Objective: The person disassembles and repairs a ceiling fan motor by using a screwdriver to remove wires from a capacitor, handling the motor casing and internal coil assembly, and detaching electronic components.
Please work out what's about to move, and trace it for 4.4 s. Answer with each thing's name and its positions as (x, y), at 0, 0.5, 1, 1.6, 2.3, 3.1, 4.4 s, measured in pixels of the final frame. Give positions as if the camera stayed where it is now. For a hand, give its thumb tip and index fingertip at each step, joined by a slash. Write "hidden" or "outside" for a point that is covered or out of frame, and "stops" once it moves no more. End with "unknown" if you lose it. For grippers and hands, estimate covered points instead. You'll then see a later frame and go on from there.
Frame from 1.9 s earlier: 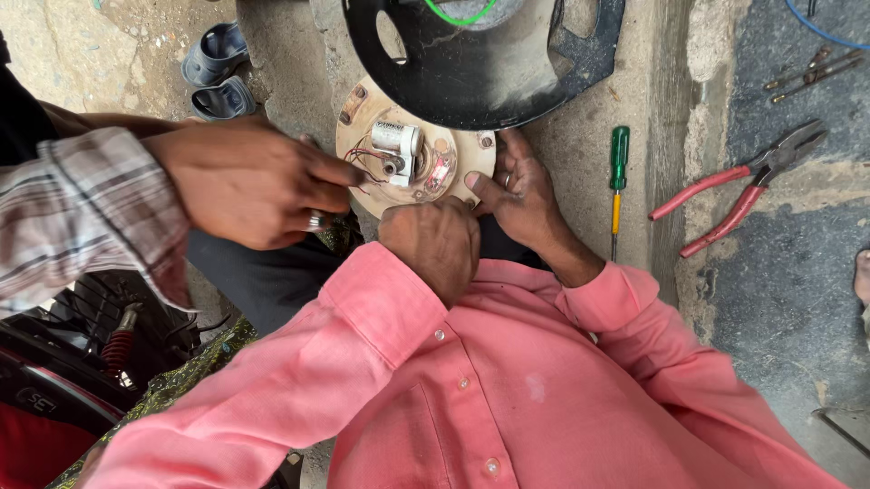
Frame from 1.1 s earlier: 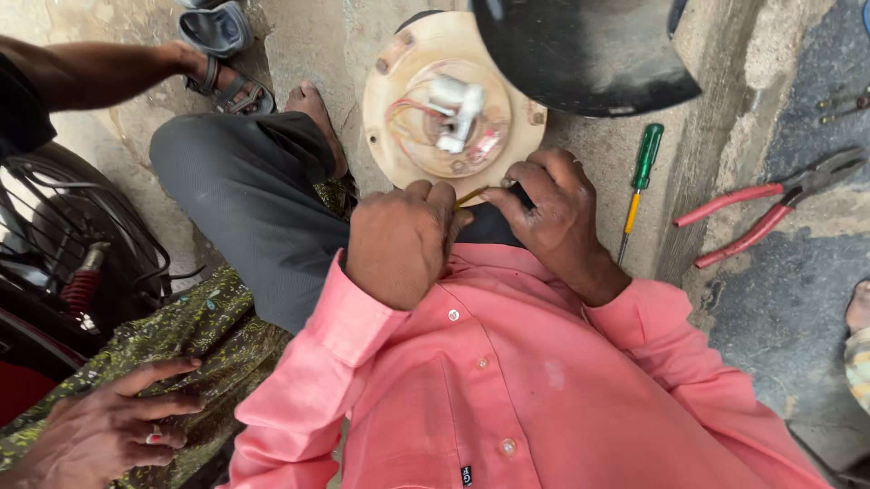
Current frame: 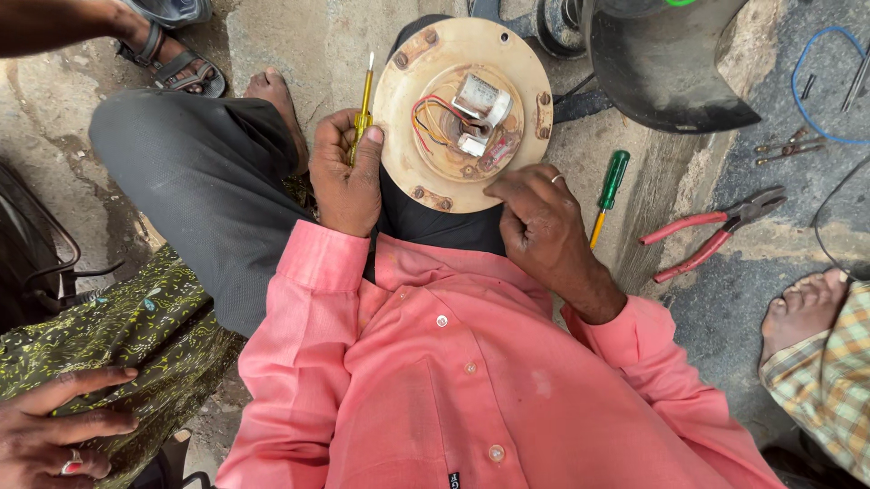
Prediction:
cream fan motor cover: (462, 115) (472, 112) (480, 115) (461, 140) (465, 92) (435, 114) (435, 110)
white capacitor with terminal block: (480, 113) (485, 116) (481, 111) (464, 126) (492, 87) (483, 124) (480, 122)
yellow tester screwdriver: (363, 111) (369, 103) (372, 97) (374, 107) (389, 143) (421, 162) (427, 148)
left hand: (374, 132)/(364, 118) (377, 132)/(365, 120) (380, 128)/(371, 117) (383, 137)/(375, 124) (402, 155)/(384, 155) (421, 188)/(410, 163) (428, 163)/(401, 153)
right hand: (506, 201)/(500, 184) (512, 205)/(517, 188) (528, 206)/(547, 174) (650, 173)/(655, 170) (517, 155)/(496, 95) (458, 139)/(478, 111) (465, 142)/(478, 119)

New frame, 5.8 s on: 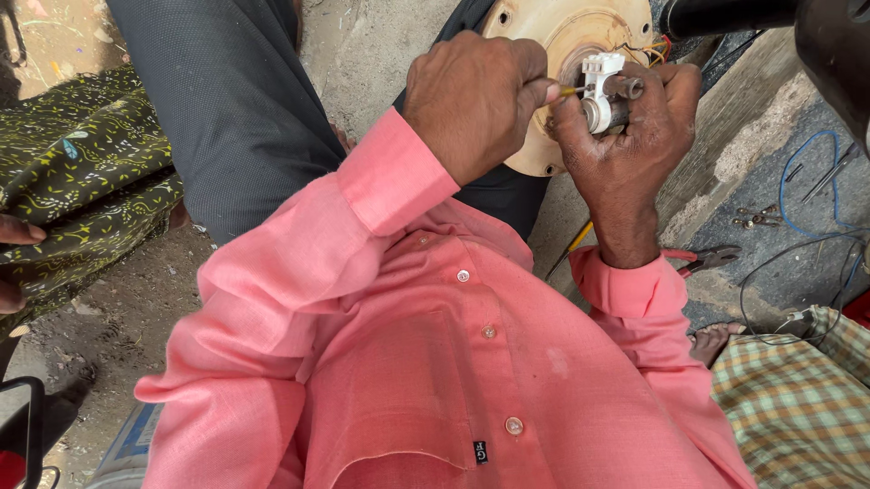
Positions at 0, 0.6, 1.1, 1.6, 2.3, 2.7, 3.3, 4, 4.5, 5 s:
cream fan motor cover: (564, 57) (563, 53) (561, 59) (552, 59) (546, 48) (544, 37) (542, 49) (536, 49) (540, 150) (541, 76)
white capacitor with terminal block: (604, 94) (602, 89) (601, 93) (599, 90) (604, 80) (603, 83) (614, 81) (614, 80) (619, 85) (607, 117)
yellow tester screwdriver: (565, 92) (554, 86) (566, 89) (562, 86) (561, 63) (595, 80) (602, 60) (601, 68) (592, 53) (631, 51)
left hand: (552, 95)/(534, 79) (546, 99)/(534, 68) (548, 95)/(534, 71) (548, 94)/(523, 79) (550, 89)/(547, 69) (576, 90)/(573, 68) (577, 79)/(578, 50) (583, 80)/(574, 57) (579, 76)/(567, 67) (601, 76)/(623, 32)
right hand: (569, 102)/(608, 86) (570, 105)/(611, 80) (569, 102)/(611, 82) (564, 102)/(609, 82) (565, 107)/(634, 57) (568, 111)/(630, 59) (573, 104)/(637, 54) (577, 108)/(636, 56) (577, 114)/(635, 58) (565, 138)/(602, 71)

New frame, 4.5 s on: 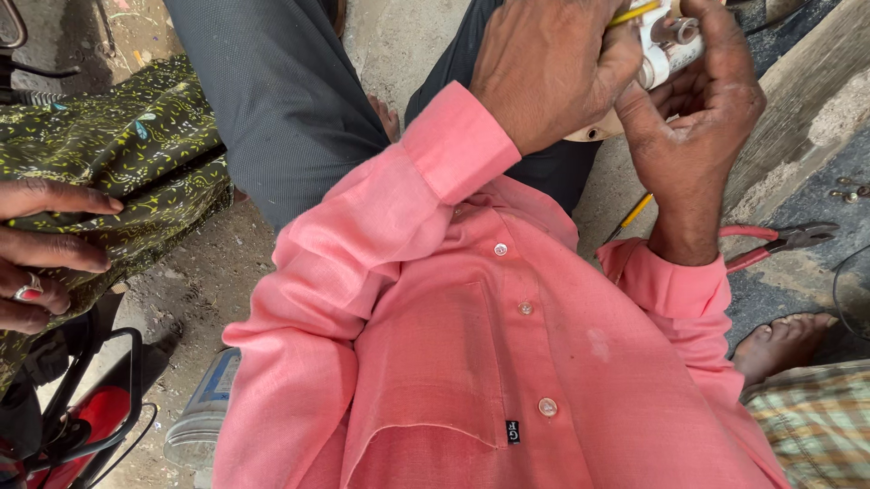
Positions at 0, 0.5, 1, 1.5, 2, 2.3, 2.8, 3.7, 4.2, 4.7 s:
cream fan motor cover: (591, 132) (594, 52) (598, 15) (626, 95) (626, 95) (626, 95) (623, 197) (685, 139) (622, 79) (647, 101)
white capacitor with terminal block: (666, 48) (653, 84) (673, 106) (803, 205) outside outside outside stops
yellow tester screwdriver: (633, 14) (680, 9) (688, 28) outside (649, 113) (696, 170) hidden hidden (869, 191) (816, 253)
left hand: (618, 40)/(606, 32) (645, 39)/outside (656, 65)/outside (655, 13)/(638, 34) (650, 118)/(661, 93) (695, 177)/(717, 157) (710, 189)/(719, 178) (808, 206)/(826, 190) (846, 210)/outside (820, 257)/(859, 251)
right hand: (618, 82)/(683, 15) (604, 109)/(648, 34) (651, 121)/(654, 60) (809, 252)/(800, 183) outside outside outside (677, 195)/(753, 173) (658, 163)/(694, 154) (731, 189)/(734, 179)

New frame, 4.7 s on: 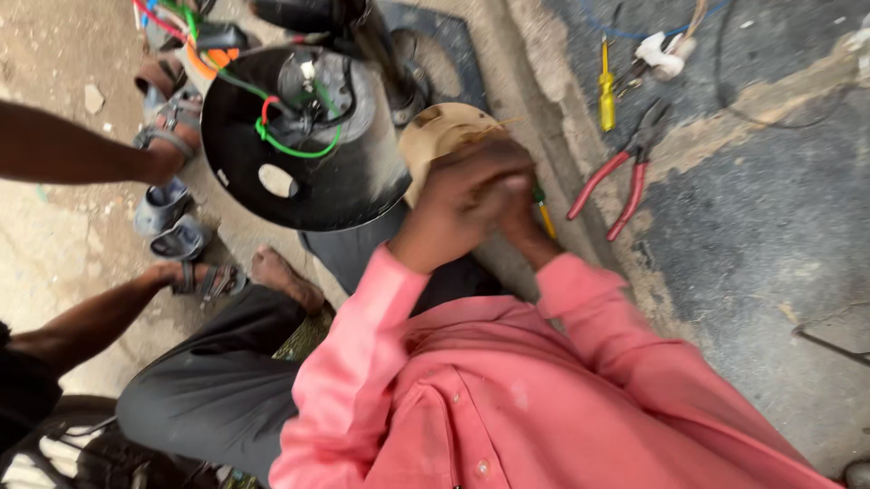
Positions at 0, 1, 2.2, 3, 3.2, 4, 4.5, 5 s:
cream fan motor cover: (446, 143) hidden (530, 277) (378, 241) (380, 237) (395, 237) (391, 240) (389, 241)
maroon motor casing with copper coils: hidden (499, 220) (515, 343) hidden hidden hidden hidden hidden
left hand: (501, 191)/(510, 163) (458, 200)/(444, 175) (390, 248)/(395, 204) (283, 289)/(269, 260) (275, 296)/(265, 272) (272, 290)/(281, 292) (269, 291)/(271, 290) (267, 293)/(273, 290)
right hand: (485, 166)/(484, 156) (553, 211)/(537, 196) (641, 230)/(579, 198) (378, 254)/(367, 218) (347, 337)/(336, 303) (355, 330)/(345, 308) (345, 327)/(339, 321) (332, 307)/(342, 302)

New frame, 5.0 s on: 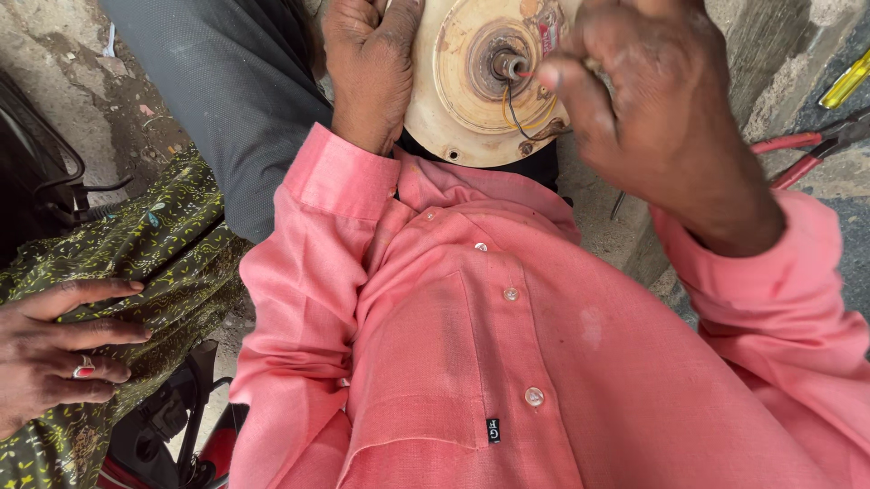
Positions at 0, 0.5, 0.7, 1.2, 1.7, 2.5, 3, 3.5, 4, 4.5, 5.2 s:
right hand: (555, 73)/(579, 77) (612, 26)/(613, 9) (512, 142)/(546, 93) (545, 108)/(553, 93) (533, 128)/(547, 91) (550, 63)/(592, 91) (552, 46)/(553, 46) (525, 131)/outside (526, 77)/(527, 56) (510, 68)/(525, 67) (548, 56)/(548, 48)

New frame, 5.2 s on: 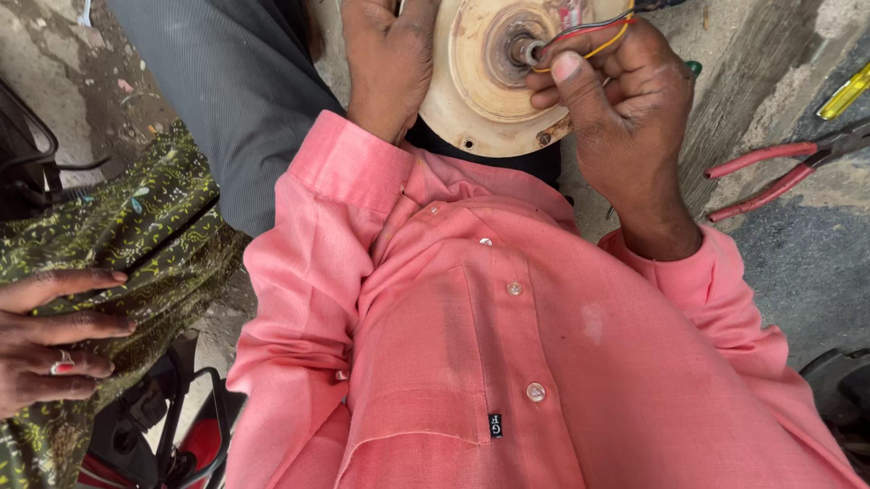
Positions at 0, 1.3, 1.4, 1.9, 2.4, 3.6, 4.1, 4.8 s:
cream fan motor cover: (510, 65) (512, 67) (509, 66) (529, 58) (647, 68) hidden outside outside
maroon motor casing with copper coils: hidden hidden hidden hidden (482, 38) (549, 36) (540, 57) (523, 61)
left hand: outside outside outside (445, 39)/outside (412, 21)/outside (533, 168)/outside (539, 161)/outside (431, 50)/(441, 40)
right hand: (568, 62)/(567, 54) (625, 16)/(626, 8) (613, 54)/(627, 6) (659, 41)/(625, 29) (768, 30)/(720, 21) unknown

